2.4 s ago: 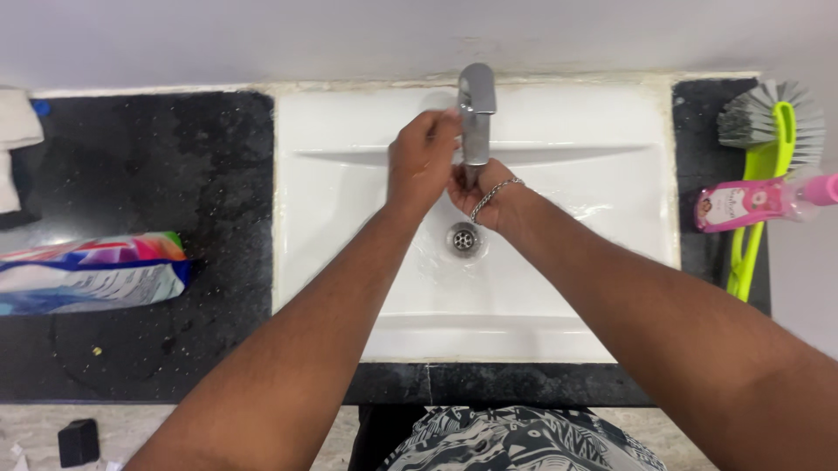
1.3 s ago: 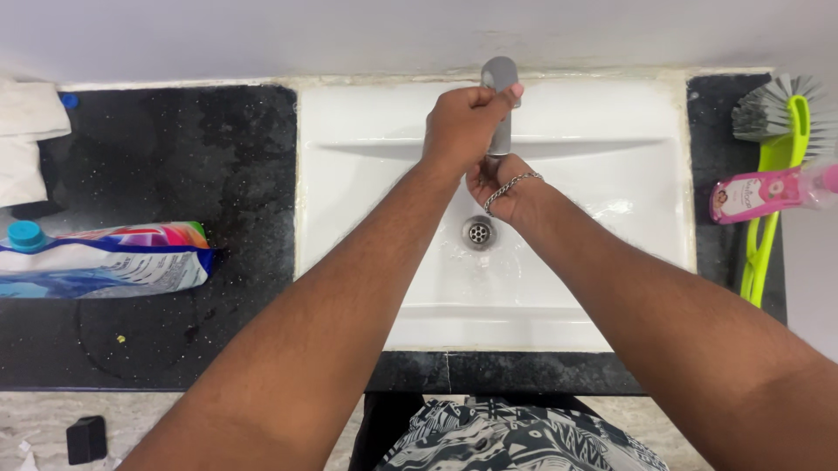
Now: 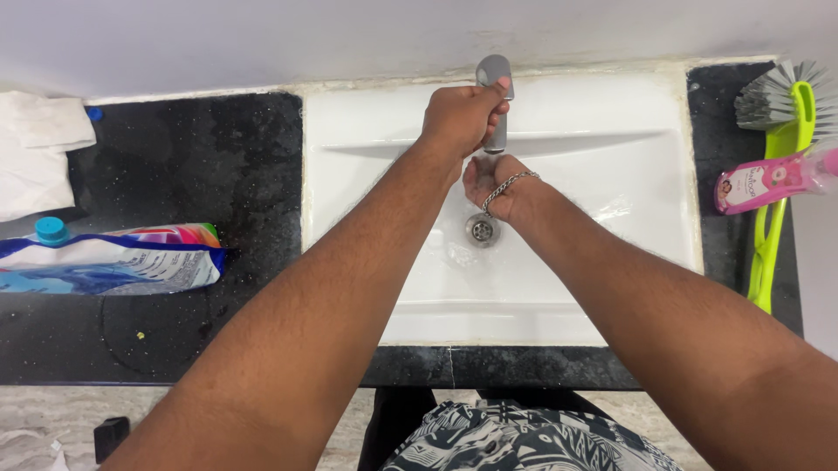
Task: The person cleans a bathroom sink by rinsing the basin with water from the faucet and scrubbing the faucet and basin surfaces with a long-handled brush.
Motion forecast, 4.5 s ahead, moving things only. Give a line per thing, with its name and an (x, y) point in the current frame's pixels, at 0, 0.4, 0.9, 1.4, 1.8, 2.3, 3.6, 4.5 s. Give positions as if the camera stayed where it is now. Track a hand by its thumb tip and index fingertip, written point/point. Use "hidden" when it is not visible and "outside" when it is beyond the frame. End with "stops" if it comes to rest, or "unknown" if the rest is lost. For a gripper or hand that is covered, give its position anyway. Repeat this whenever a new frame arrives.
left hand: (507, 81)/(503, 113) (484, 118)/(484, 147) (458, 216)/(462, 227) (444, 244)/(460, 257) (421, 246)/(437, 258) (467, 114)/(479, 118) (501, 81)/(504, 102) (500, 87)/(509, 107)
right hand: (482, 160)/(475, 158) (491, 162)/(490, 164) (453, 217)/(459, 237) (634, 254)/(658, 266) (663, 282)/(647, 304) (603, 198)/(578, 206) (476, 152)/(469, 154) (488, 221)/(478, 228)

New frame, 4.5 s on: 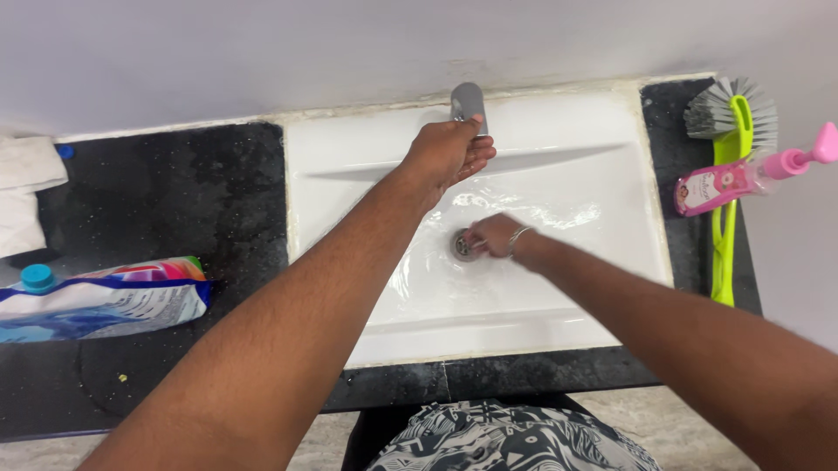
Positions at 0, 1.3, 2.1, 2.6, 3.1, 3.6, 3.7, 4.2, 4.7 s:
chrome faucet lever: (469, 105) (447, 104) (465, 105) stops
left hand: (477, 117)/(485, 134) (469, 187)/(478, 186) (477, 102)/(474, 131) (474, 110)/(472, 144) (475, 114)/(482, 130) (474, 118)/(480, 135) (475, 115)/(481, 130) (440, 113)/(450, 132) (392, 189)/(393, 192)
right hand: (472, 237)/(463, 244) (478, 183)/(480, 191) (461, 181)/(445, 182) (557, 130)/(550, 116) (468, 183)/(459, 181) (459, 180)/(445, 181) (459, 178)/(450, 178) (508, 153)/(499, 158) (457, 187)/(452, 187)

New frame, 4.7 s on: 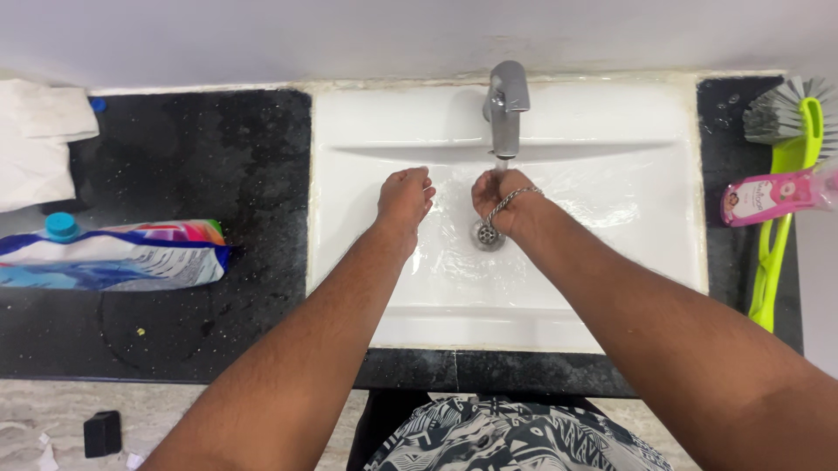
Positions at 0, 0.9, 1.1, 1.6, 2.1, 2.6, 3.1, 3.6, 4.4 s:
chrome faucet lever: (512, 85) (512, 85) (512, 85) (512, 85) (512, 85) (512, 85) (516, 65) (520, 80) (541, 93)
left hand: (423, 171)/(424, 174) (405, 189)/(410, 190) (393, 192)/(399, 194) (388, 198)/(395, 200) (461, 181)/(474, 186) (510, 170)/(505, 169) (516, 79)/(512, 104) (518, 117)/(515, 144) (488, 211)/(490, 223)
right hand: (491, 173)/(487, 173) (505, 167)/(504, 167) (475, 166)/(470, 166) (510, 180)/(490, 181) (485, 173)/(480, 174) (530, 169)/(516, 180) (492, 135)/(484, 141) (519, 165)/(520, 170) (539, 211)/(574, 211)

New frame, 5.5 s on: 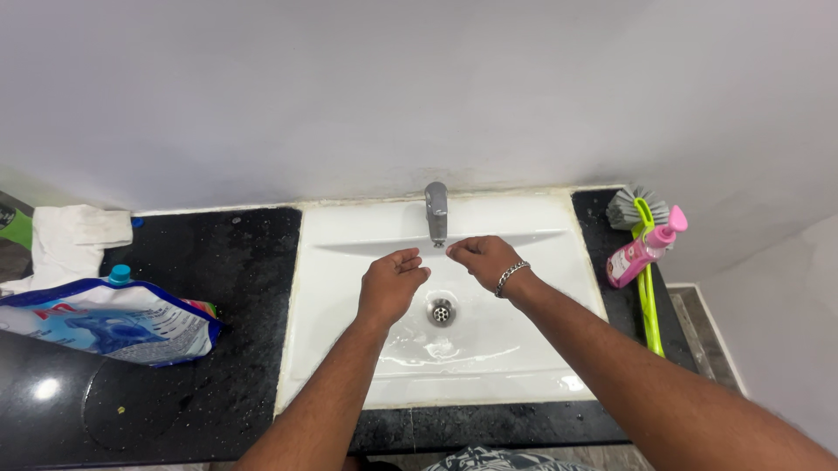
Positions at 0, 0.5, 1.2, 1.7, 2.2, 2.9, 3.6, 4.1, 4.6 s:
lime green long-handled scrub brush: (646, 279) (646, 279) (646, 279) (646, 279) (642, 294) (795, 236) (574, 277) (545, 271) (548, 266)
left hand: (426, 271)/(414, 252) (424, 253)/(415, 240) (409, 281)/(402, 263) (410, 303)/(403, 293) (435, 318)/(430, 311) (431, 322)/(427, 315) (417, 324)/(413, 318) (407, 319)/(404, 313) (414, 302)/(409, 292)
right hand: (450, 252)/(454, 254) (448, 251)/(452, 255) (475, 268)/(479, 256) (542, 260)/(550, 255) (628, 359)/(664, 360) (766, 330)/(740, 340) (582, 323)/(597, 333) (556, 325)/(545, 333) (574, 343)/(595, 327)

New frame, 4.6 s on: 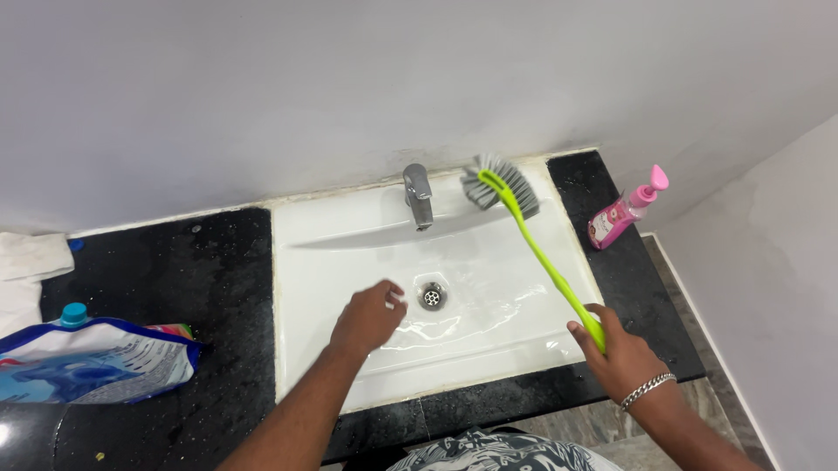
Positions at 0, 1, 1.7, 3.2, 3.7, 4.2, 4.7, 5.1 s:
lime green long-handled scrub brush: (534, 246) (479, 294) (500, 299) (586, 283) (549, 266) (561, 254) (500, 263) (350, 281)
left hand: (404, 305)/(398, 294) (415, 194)/(424, 182) (422, 193)/(420, 185) (378, 262)/(387, 240) (363, 318)/(368, 293) (348, 336)/(353, 312) (334, 342)/(338, 319) (308, 352)/(312, 330)
right hand: (576, 327)/(593, 308) (544, 347)/(549, 347) (572, 359)/(574, 356) (622, 358)/(629, 321) (572, 335)/(578, 296) (575, 316)/(587, 280) (522, 338)/(535, 300) (410, 328)/(400, 290)

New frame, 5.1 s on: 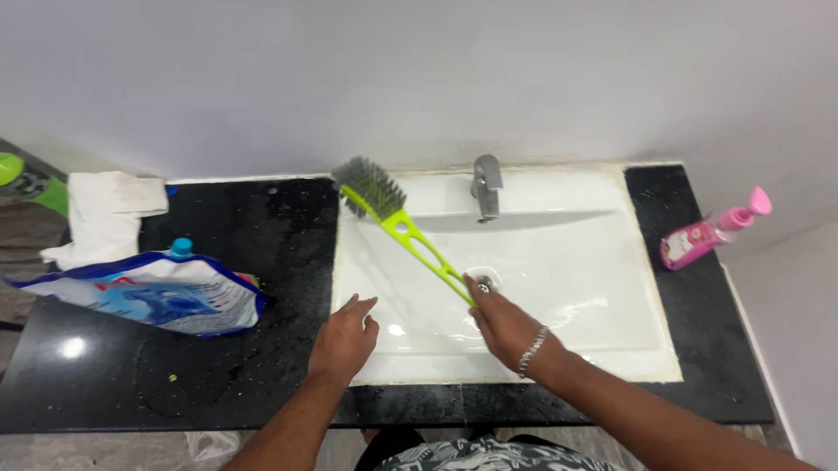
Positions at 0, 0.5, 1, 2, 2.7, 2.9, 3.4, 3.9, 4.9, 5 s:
lime green long-handled scrub brush: (428, 255) (429, 253) (453, 254) (491, 369) (548, 380) (567, 372) (630, 378) (714, 371) (666, 309) (646, 325)
left hand: (369, 319)/(373, 300) (341, 322)/(348, 304) (340, 313)/(349, 296) (327, 301)/(331, 284) (348, 307)/(349, 290) (357, 311)/(358, 293) (462, 302)/(465, 278) (509, 289)/(514, 266) (484, 315)/(485, 289) (477, 316)/(478, 289)
right hand: (472, 312)/(467, 274) (465, 308)/(462, 274) (479, 324)/(487, 286) (557, 423)/(542, 384) (628, 442)/(607, 396) (652, 443)/(633, 394) (722, 445)/(695, 398) (817, 447)/(788, 396) (735, 382)/(724, 338) (725, 394)/(712, 348)

